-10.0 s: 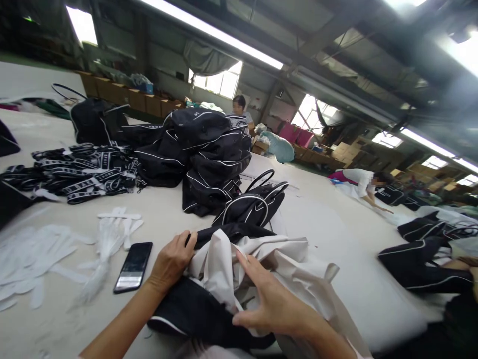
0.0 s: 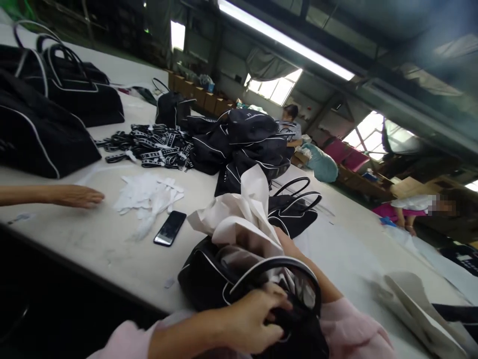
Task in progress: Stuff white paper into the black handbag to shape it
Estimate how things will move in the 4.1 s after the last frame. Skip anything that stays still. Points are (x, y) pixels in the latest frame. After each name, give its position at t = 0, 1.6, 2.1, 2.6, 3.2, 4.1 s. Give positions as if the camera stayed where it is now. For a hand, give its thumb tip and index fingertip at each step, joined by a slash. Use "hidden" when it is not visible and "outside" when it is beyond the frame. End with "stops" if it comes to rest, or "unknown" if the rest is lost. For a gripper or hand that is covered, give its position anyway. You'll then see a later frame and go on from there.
black handbag with white piping: (250, 299) (249, 299) (243, 300) (250, 302) (255, 300) (246, 284)
crumpled white stuffing paper: (243, 224) (258, 236) (231, 247) (248, 238) (243, 255) hidden
left hand: (285, 337)/(300, 309) (227, 238)/(212, 254) (200, 232)/(187, 252) (219, 251)/(228, 244) (226, 270)/(233, 263) (217, 264)/(219, 266)
right hand: (266, 244)/(261, 229) (272, 256)/(275, 250) (233, 268)/(232, 261) (251, 251)/(253, 241) (245, 278)/(245, 272) unknown

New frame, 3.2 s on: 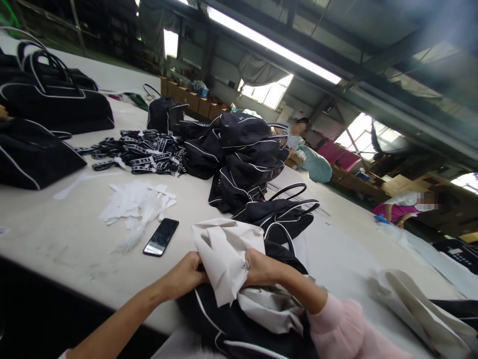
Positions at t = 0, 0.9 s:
black handbag with white piping: (246, 314) (238, 296)
left hand: (216, 282)/(224, 274) (207, 276)/(209, 278)

